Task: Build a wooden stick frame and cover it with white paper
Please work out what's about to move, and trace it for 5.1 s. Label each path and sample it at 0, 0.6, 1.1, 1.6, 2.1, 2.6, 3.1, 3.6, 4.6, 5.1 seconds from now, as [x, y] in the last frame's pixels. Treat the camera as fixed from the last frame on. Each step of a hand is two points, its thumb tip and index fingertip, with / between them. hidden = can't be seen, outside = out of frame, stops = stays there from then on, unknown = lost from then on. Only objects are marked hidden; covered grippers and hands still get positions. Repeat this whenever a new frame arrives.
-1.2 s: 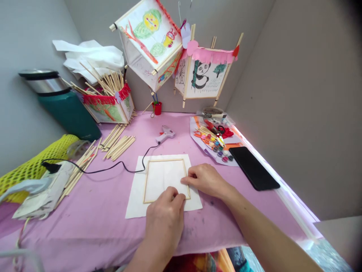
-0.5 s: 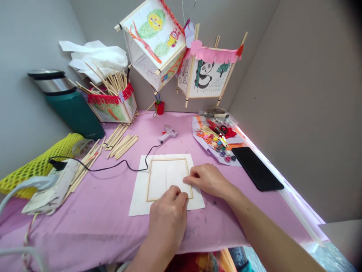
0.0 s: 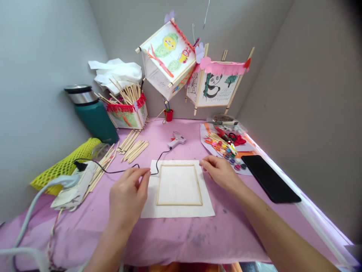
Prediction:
lavender hot glue gun: [177, 140] [176, 139] [205, 180] [220, 210] [232, 236] [228, 235] [226, 232] [226, 233] [225, 238] [224, 172]
left hand: [150, 171]/[151, 168] [176, 145]/[170, 144] [187, 212]/[188, 195] [196, 241]/[205, 244] [181, 204]/[185, 207] [181, 203]/[186, 206] [182, 203]/[185, 207] [182, 203]/[185, 206] [181, 202]/[185, 204] [175, 204]/[176, 221]
right hand: [200, 161]/[201, 168] [192, 159]/[193, 164] [198, 204]/[186, 185] unknown

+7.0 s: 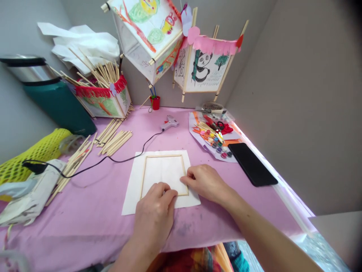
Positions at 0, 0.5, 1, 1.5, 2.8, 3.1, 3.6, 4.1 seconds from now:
left hand: [173, 194]/[177, 195] [172, 195]/[177, 195] [172, 195]/[177, 196] [171, 194]/[177, 197] [132, 196]/[138, 192] [132, 196]/[138, 190] [133, 194]/[138, 190] [138, 185]/[143, 174]
right hand: [185, 177]/[192, 185] [186, 177]/[192, 186] [186, 175]/[191, 185] [186, 175]/[190, 185] [172, 196]/[170, 199] [166, 197]/[162, 201] [169, 193]/[165, 197] [190, 176]/[184, 175]

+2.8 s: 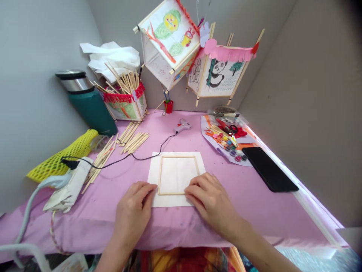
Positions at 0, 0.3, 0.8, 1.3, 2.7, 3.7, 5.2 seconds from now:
square wooden stick frame: [179, 175] [179, 175] [179, 175] [180, 175] [180, 176] [186, 171] [180, 174]
left hand: [152, 191]/[157, 188] [152, 190]/[157, 186] [153, 189]/[157, 186] [157, 181]/[161, 172] [160, 173]/[166, 163] [159, 175]/[166, 166] [167, 191]/[172, 191]
right hand: [190, 193]/[187, 196] [183, 194]/[179, 197] [186, 190]/[181, 194] [204, 177]/[198, 175] [190, 181]/[192, 161] [201, 169]/[197, 158] [194, 175]/[202, 179]

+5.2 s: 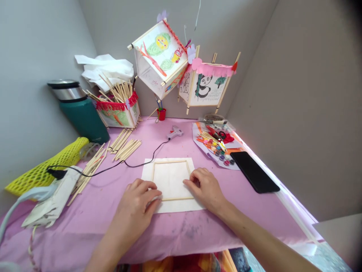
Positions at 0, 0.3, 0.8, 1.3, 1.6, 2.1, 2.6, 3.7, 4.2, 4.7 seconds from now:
left hand: [159, 197]/[164, 197] [180, 192]/[188, 183] [182, 199]/[187, 200] [183, 195]/[187, 200] [183, 196]/[187, 200] [183, 196]/[188, 200] [183, 196]/[188, 201] stops
right hand: [186, 180]/[193, 184] [187, 177]/[194, 186] [192, 181]/[196, 186] [194, 183]/[196, 190] [196, 180]/[197, 186] [193, 185]/[196, 191] [195, 185]/[196, 192] [195, 184]/[194, 190] [194, 184]/[194, 189] [193, 183]/[194, 192]

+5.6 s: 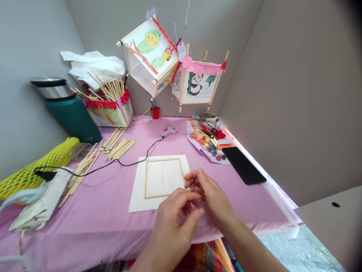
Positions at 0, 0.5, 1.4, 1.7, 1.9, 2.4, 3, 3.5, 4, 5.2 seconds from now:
left hand: [196, 207]/[201, 201] [199, 213]/[202, 220] [205, 246]/[208, 249] [191, 226]/[193, 247] [186, 215]/[188, 226] [182, 190]/[186, 194] [182, 190]/[190, 190] [164, 184]/[171, 178] [144, 179]/[146, 175] [146, 181]/[148, 176]
right hand: [199, 169]/[186, 180] [201, 186]/[190, 188] [210, 196]/[195, 202] [208, 188]/[199, 197] [198, 194]/[192, 193] [192, 192]/[189, 196] [190, 191]/[193, 197] [196, 190]/[191, 192] [185, 176]/[190, 183] [185, 177]/[189, 185]

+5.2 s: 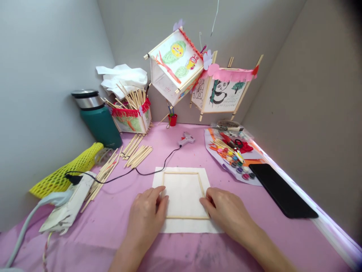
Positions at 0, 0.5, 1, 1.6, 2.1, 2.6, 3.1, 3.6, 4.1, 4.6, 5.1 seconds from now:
left hand: [162, 196]/[165, 189] [153, 198]/[158, 193] [152, 198]/[158, 189] [152, 198]/[158, 190] [152, 198]/[158, 190] [151, 198]/[159, 190] [152, 194]/[161, 187] [158, 197]/[164, 191] [172, 214]/[177, 219] [171, 214]/[176, 220] [170, 153]/[169, 152]
right hand: [206, 197]/[211, 207] [177, 184]/[174, 188] [165, 196]/[164, 200] [165, 195]/[163, 200] [164, 197]/[162, 200] [209, 175]/[205, 175] [212, 183]/[207, 181] [214, 192]/[205, 188] [211, 200]/[207, 200] [211, 200]/[205, 197] [204, 167]/[203, 171]

